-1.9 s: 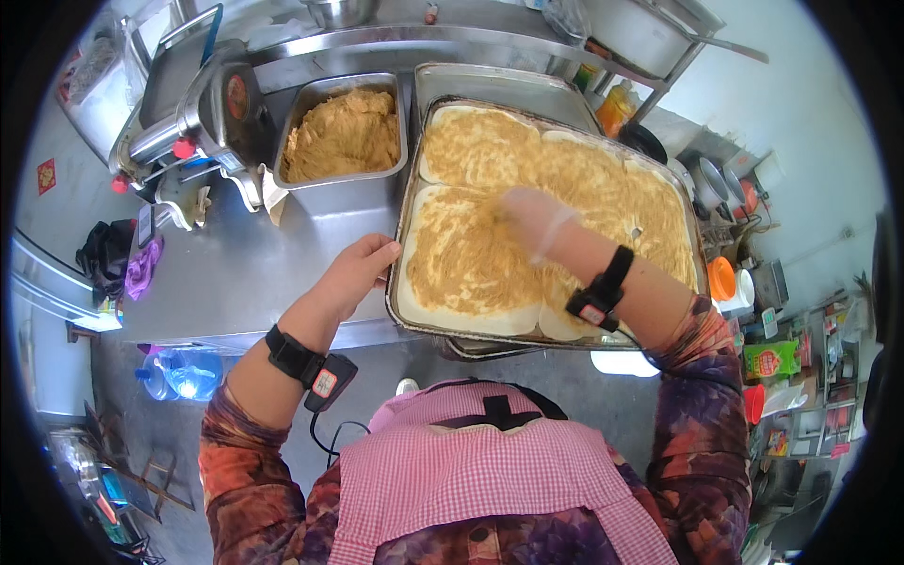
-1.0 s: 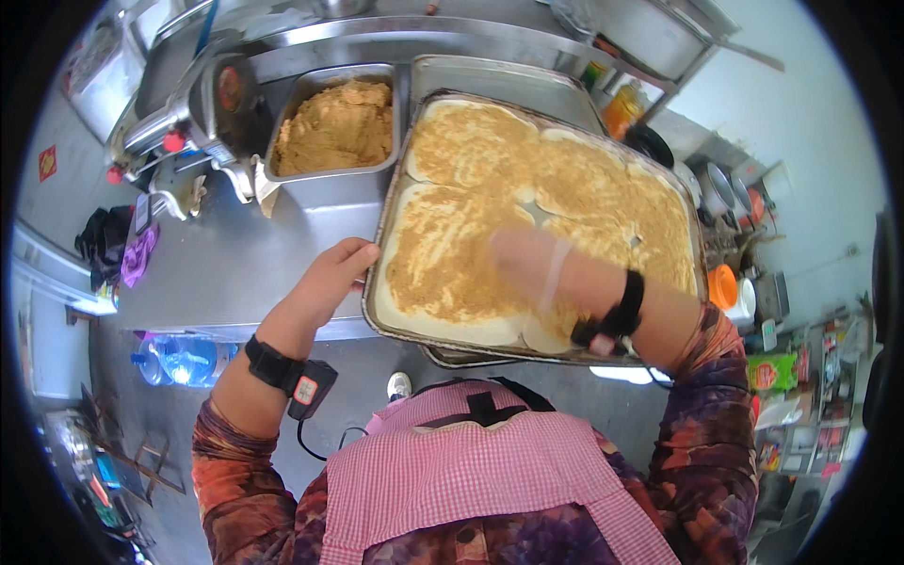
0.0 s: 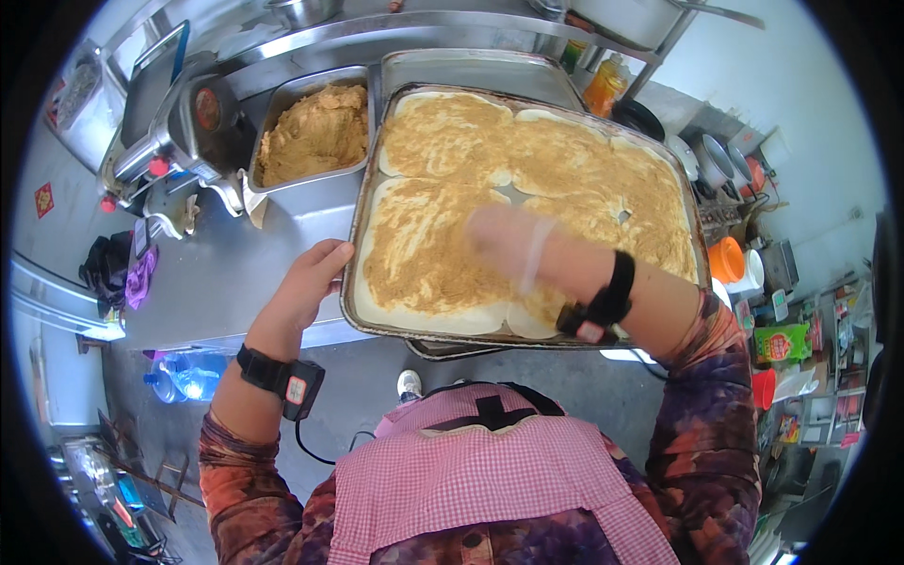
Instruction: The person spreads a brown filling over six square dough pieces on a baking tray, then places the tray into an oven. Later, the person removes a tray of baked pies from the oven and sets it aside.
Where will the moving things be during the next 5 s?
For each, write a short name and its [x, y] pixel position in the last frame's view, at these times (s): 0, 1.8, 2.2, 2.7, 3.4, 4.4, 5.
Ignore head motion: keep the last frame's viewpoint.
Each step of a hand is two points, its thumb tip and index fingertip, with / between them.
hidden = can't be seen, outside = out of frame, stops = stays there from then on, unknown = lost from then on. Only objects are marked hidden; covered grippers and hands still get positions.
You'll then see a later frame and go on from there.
baking tray of raw dough with brown filling: [525, 215] [521, 210] [523, 218] [522, 216] [520, 214] [533, 221] [545, 229]
left hand: [347, 245]/[359, 251] [359, 132]/[380, 110] [386, 140]/[393, 136] [372, 317]/[378, 279] [378, 345]/[368, 297] [369, 340]/[366, 275] [368, 341]/[352, 257]
right hand: [482, 266]/[482, 262] [599, 188]/[601, 186] [602, 201]/[603, 192] [523, 209]/[528, 201] [426, 308]/[424, 298] [609, 291]/[606, 285] [649, 303]/[647, 296]

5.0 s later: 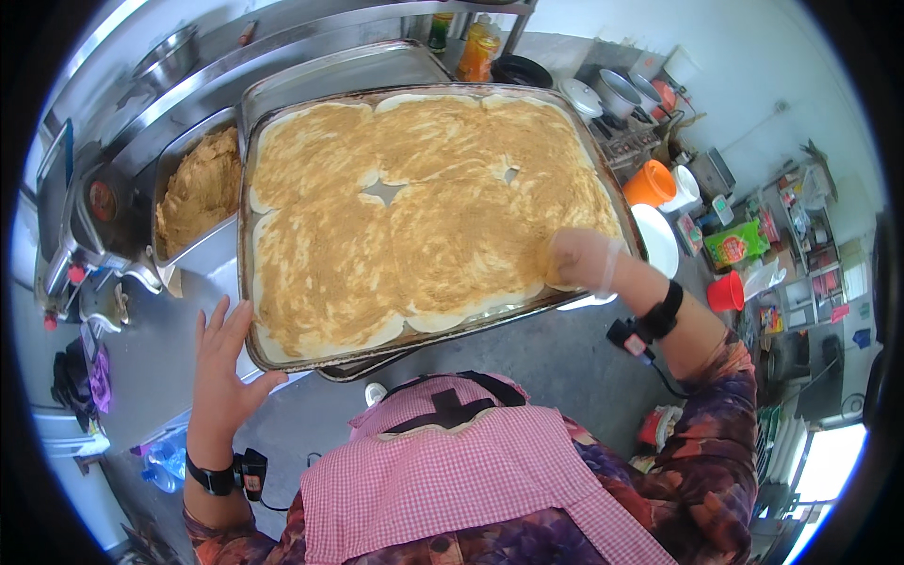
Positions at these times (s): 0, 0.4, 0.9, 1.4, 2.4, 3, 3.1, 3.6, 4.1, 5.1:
baking tray of raw dough with brown filling: [424, 215] [432, 219] [436, 215] [416, 208] [352, 200] [352, 200] [352, 200] [352, 200] [352, 200] [439, 341]
left hand: [288, 380]/[247, 305] [288, 382]/[243, 306] [289, 382]/[241, 305] [292, 381]/[252, 310] [230, 315]/[235, 266] [145, 316]/[163, 291] [149, 316]/[163, 289] [194, 322]/[188, 284] [242, 337]/[254, 303] [227, 390]/[246, 355]
right hand: [566, 254]/[563, 246] [594, 247]/[594, 245] [575, 260]/[568, 257] [575, 147]/[579, 143] [308, 169]/[326, 170] [179, 219]/[199, 217] [194, 233]/[212, 225] [179, 223]/[190, 210] [574, 324]/[611, 338] [543, 412]/[545, 388]

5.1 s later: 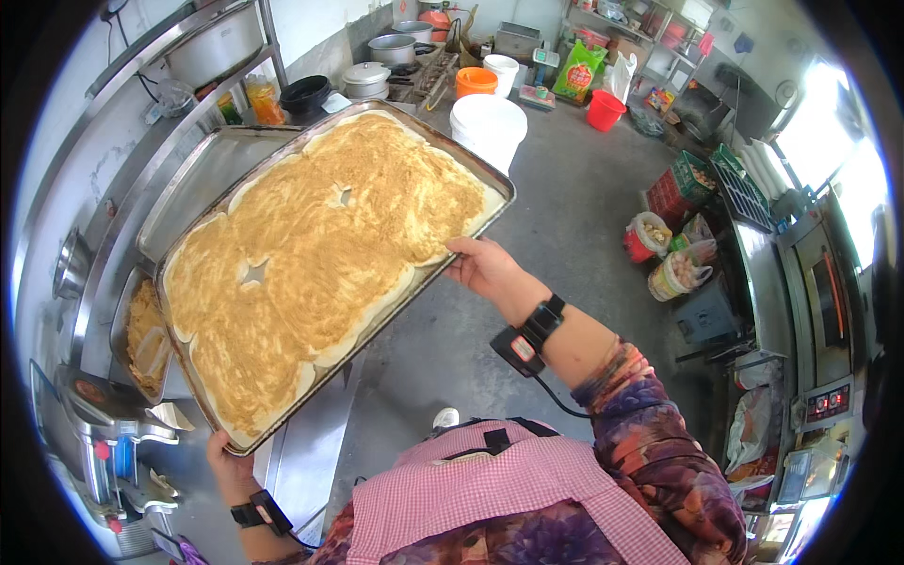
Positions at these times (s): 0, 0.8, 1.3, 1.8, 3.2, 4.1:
baking tray of raw dough with brown filling: [318, 254] [308, 238] [201, 190] [202, 219] [307, 125] [317, 121]
left hand: [218, 431]/[224, 400] [173, 317]/[194, 305] [161, 211]/[198, 197] [172, 250]/[205, 226] [476, 184]/[477, 129] [471, 183]/[498, 152]
right hand: [447, 238]/[440, 228] [463, 303]/[474, 285] [389, 350]/[396, 339] outside unknown

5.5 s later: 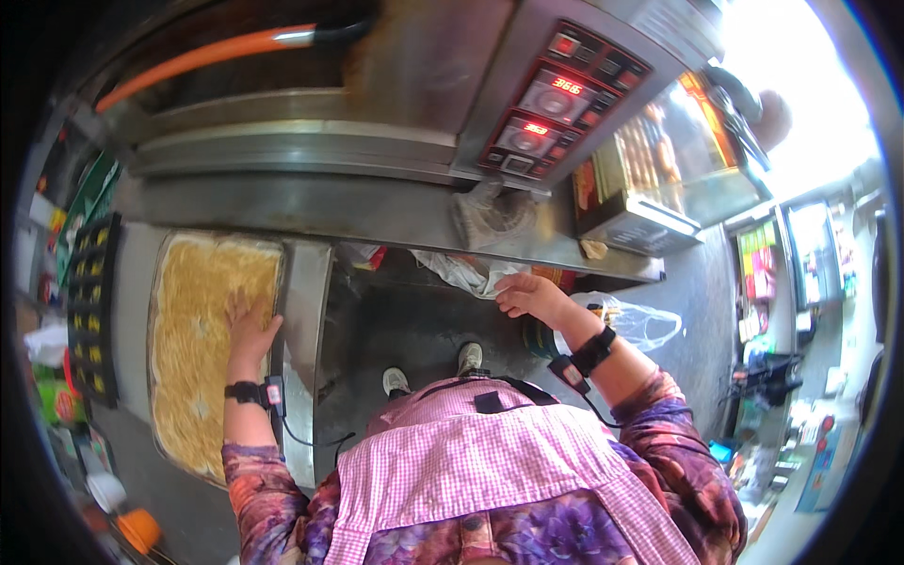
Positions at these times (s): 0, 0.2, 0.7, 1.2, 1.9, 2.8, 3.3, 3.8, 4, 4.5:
crumpled beige cloth: [593, 249] [593, 249] [572, 246] [517, 233] [384, 219] [388, 239] [403, 224] [395, 197] [405, 198] [405, 198]
left hand: [277, 318]/[259, 294] [274, 284]/[265, 271] [483, 239]/[489, 233] [483, 239]/[482, 235] [373, 221]/[360, 214] [381, 236]/[384, 224] [386, 226]/[389, 223] [389, 214]/[378, 202] [428, 224]/[418, 223] [448, 233]/[450, 221]
right hand: [507, 296]/[500, 288] [554, 272]/[556, 263] [563, 266]/[561, 261] [562, 214]/[553, 210] unknown

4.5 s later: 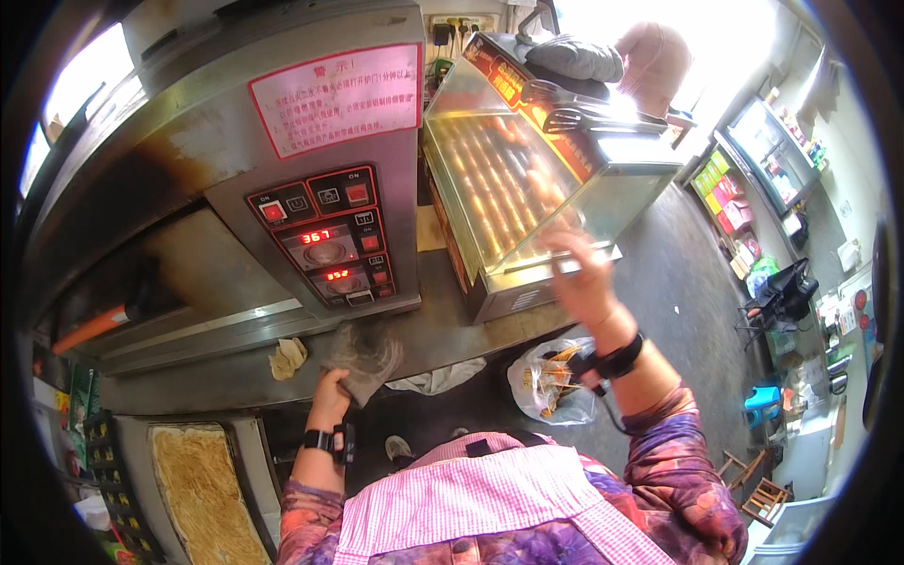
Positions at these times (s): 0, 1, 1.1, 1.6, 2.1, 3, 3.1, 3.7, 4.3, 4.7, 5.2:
metal tongs: [590, 119] [665, 130] [673, 149] outside outside outside outside outside [185, 274] [396, 507] [413, 499]
oven door with orange handle: [141, 304] [141, 304] [141, 304] [141, 304] [141, 304] [141, 304] [141, 304] [141, 304] [144, 319] [157, 359] [174, 376]
left hand: [341, 373]/[342, 357] [117, 337]/[134, 315] [117, 320]/[132, 304] [121, 277]/[142, 274] [119, 291]/[132, 280] [128, 291]/[133, 287] [129, 292]/[133, 287] [122, 277]/[132, 275] [119, 281]/[135, 275] [175, 374]/[188, 371] [237, 439]/[244, 436]
right hand: [556, 262]/[546, 244] [653, 204]/[656, 192] [651, 215]/[654, 203] [577, 54]/[574, 6] outside outside outside outside [545, 217]/[553, 155] [570, 337]/[568, 278] [534, 381]/[522, 331]

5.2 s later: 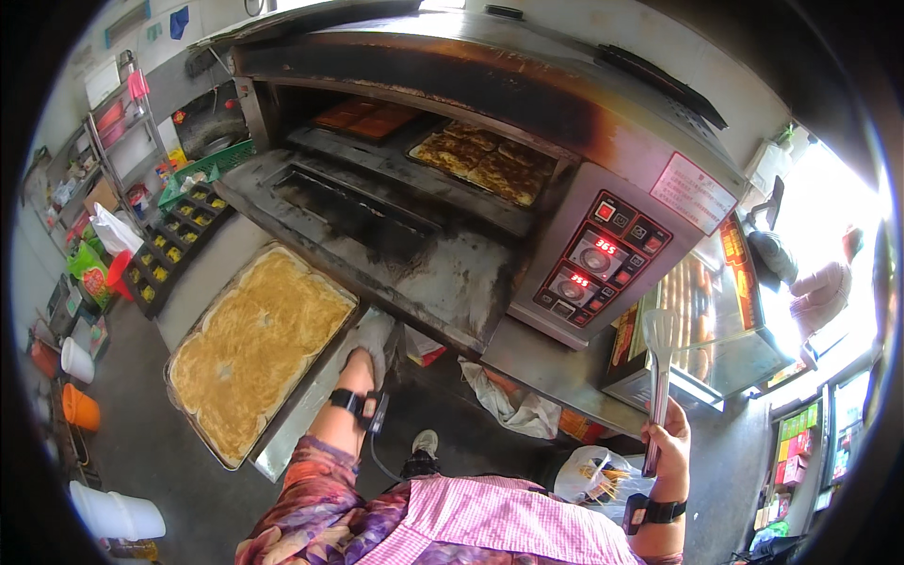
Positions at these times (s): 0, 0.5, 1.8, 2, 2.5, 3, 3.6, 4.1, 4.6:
baking tray of baked pies: [483, 160] [483, 160] [409, 269] [396, 279] [336, 344] [275, 442] [502, 122] [639, 78] [623, 82]
metal tongs: [658, 388] [618, 380] [560, 436] [532, 435] [479, 393] [507, 409] [688, 341] [703, 280] [610, 336]
oven door with orange handle: [360, 233] [288, 198] stops
left hand: [377, 317]/[379, 321] [438, 206]/[436, 177] [339, 384]/[336, 359] [371, 362]/[376, 354] [257, 446]/[263, 423] [149, 515]/[154, 474] [168, 147]/[229, 136] [371, 64]/[372, 57] [347, 155]/[349, 123]
right hand: [652, 428]/[661, 396] [618, 417]/[624, 390] [573, 467]/[569, 454] [545, 460]/[543, 443] [480, 412]/[472, 394] [513, 436]/[499, 401] [697, 384]/[685, 352] [707, 308]/[701, 311] [632, 384]/[615, 374]

